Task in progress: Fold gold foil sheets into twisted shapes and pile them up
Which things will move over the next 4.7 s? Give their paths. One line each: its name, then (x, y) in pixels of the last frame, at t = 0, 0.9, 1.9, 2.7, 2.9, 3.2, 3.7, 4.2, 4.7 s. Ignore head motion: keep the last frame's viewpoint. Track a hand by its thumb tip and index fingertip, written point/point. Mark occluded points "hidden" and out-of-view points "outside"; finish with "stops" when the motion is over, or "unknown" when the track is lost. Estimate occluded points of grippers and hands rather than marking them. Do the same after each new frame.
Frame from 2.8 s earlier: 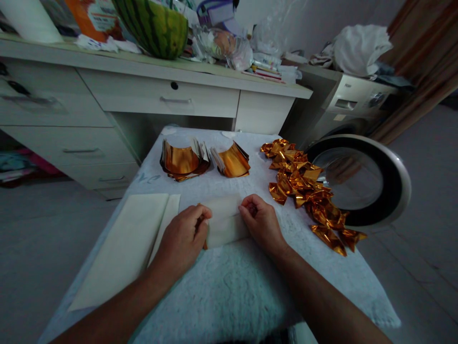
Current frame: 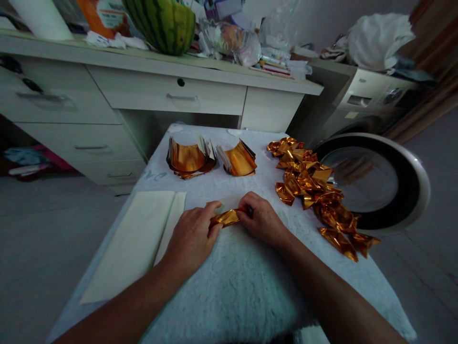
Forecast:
left hand: (215, 224)/(222, 207) (209, 220)/(208, 214) (210, 218)/(209, 215) (210, 217)/(208, 213) (210, 217)/(208, 213) (210, 218)/(210, 212) (209, 217)/(209, 214) (210, 216)/(209, 213) (209, 216)/(208, 207)

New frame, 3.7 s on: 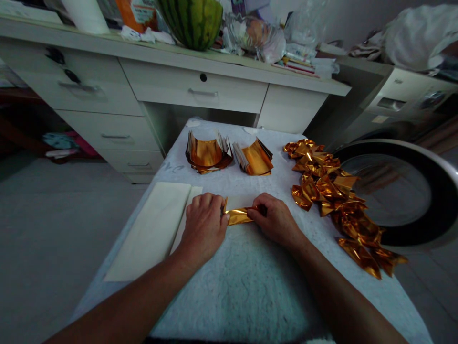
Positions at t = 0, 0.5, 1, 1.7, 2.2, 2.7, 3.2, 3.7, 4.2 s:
left hand: (223, 214)/(223, 210) (224, 212)/(223, 209) (223, 212)/(222, 203) (230, 217)/(236, 220) (248, 247)/(243, 220) (248, 249)/(243, 219) (238, 256)/(231, 226) (233, 258)/(232, 227) (231, 258)/(231, 232)
right hand: (250, 211)/(255, 214) (250, 210)/(255, 214) (249, 210)/(253, 213) (250, 210)/(255, 213) (259, 211)/(258, 201) (251, 214)/(244, 218) (244, 218)/(240, 216) (233, 220)/(237, 204) (244, 218)/(241, 187)

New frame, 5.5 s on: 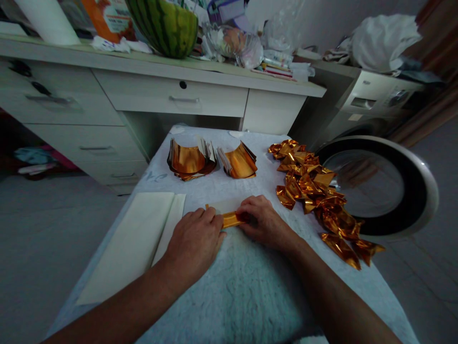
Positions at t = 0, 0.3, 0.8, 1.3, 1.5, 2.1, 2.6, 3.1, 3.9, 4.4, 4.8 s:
gold foil sheet with white backing: (228, 215) (228, 213) (233, 206) (229, 214) (228, 213) (230, 210) (230, 212) stops
left hand: (222, 230)/(220, 226) (209, 229)/(219, 226) (219, 220)/(228, 207) (222, 227)/(226, 220) (226, 230)/(232, 226) (226, 223)/(228, 229) (226, 220)/(229, 226) (224, 220)/(226, 227) (222, 223)/(236, 219) stops
right hand: (242, 223)/(238, 220) (245, 223)/(239, 220) (255, 220)/(246, 218) (245, 225)/(238, 226) (244, 226)/(237, 227) (243, 222)/(241, 224) (242, 219)/(242, 223) (241, 220)/(243, 223) (242, 219)/(243, 218) (234, 217)/(242, 206) (243, 220)/(242, 193)

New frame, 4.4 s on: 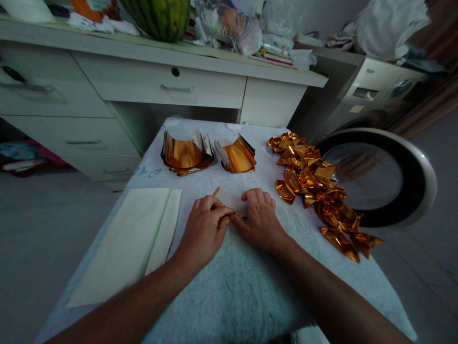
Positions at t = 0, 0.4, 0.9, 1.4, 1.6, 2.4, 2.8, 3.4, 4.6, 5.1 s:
gold foil sheet with white backing: (231, 209) (231, 210) (232, 211) (228, 208) (226, 208) (222, 197) (226, 199) (236, 209) (230, 215) (229, 214)
left hand: (225, 217)/(235, 212) (224, 218)/(234, 214) (225, 217)/(236, 214) (219, 211)/(226, 198) (214, 207)/(218, 190) (213, 202)/(206, 184) (222, 208)/(218, 196) (218, 219)/(232, 198) (227, 232)/(228, 240) (224, 234)/(224, 239)
right hand: (233, 213)/(241, 201) (242, 215)/(241, 188) (252, 215)/(242, 184) (241, 215)/(246, 186) (241, 215)/(245, 186) (251, 206)/(249, 181) (242, 203)/(246, 207) (246, 200)/(252, 193) (240, 236)/(236, 232) (236, 228)/(237, 231)

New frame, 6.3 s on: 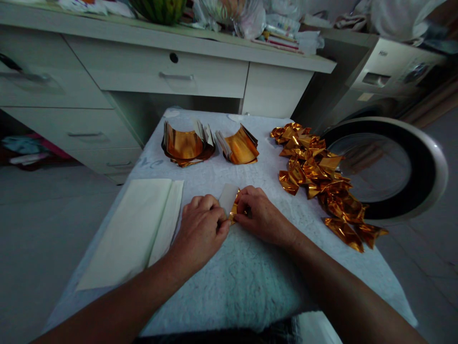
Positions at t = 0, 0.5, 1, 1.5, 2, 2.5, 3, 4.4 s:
gold foil sheet with white backing: (230, 205) (230, 206) (230, 206) (232, 206) (232, 207) (233, 207) (234, 204) (232, 192)
left hand: (225, 221)/(222, 228) (221, 221)/(233, 214) (228, 217)/(232, 216) (226, 222)/(234, 217) (226, 222)/(233, 216) (224, 222)/(233, 217) (231, 219)/(235, 216) (222, 197)/(206, 170)
right hand: (238, 215)/(241, 218) (236, 214)/(240, 217) (238, 214)/(238, 216) (244, 213)/(238, 217) (237, 216)/(232, 206) (245, 211)/(225, 197) (254, 192)/(250, 190) (243, 201)/(241, 191)

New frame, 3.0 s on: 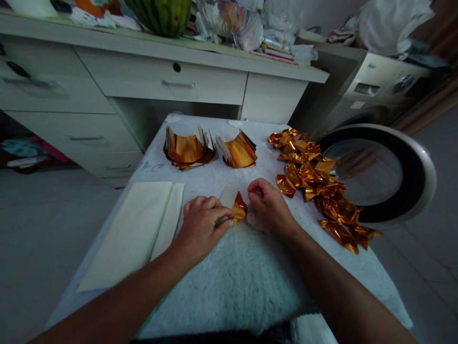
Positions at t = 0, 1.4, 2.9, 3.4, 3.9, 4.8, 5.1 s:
gold foil sheet with white backing: (233, 206) (231, 195) (230, 194) (230, 191) (231, 197) (238, 223) (239, 223)
left hand: (230, 221)/(234, 218) (222, 199)/(206, 174) (209, 188)/(213, 205) (203, 185)/(220, 184) (220, 198)/(223, 199) (227, 213)/(234, 208) (229, 213)/(236, 211)
right hand: (252, 195)/(249, 193) (242, 204)/(240, 194) (239, 203)/(240, 202) (238, 201)/(239, 200) (241, 205)/(244, 200) (238, 201)/(235, 201) (238, 199)/(234, 197)

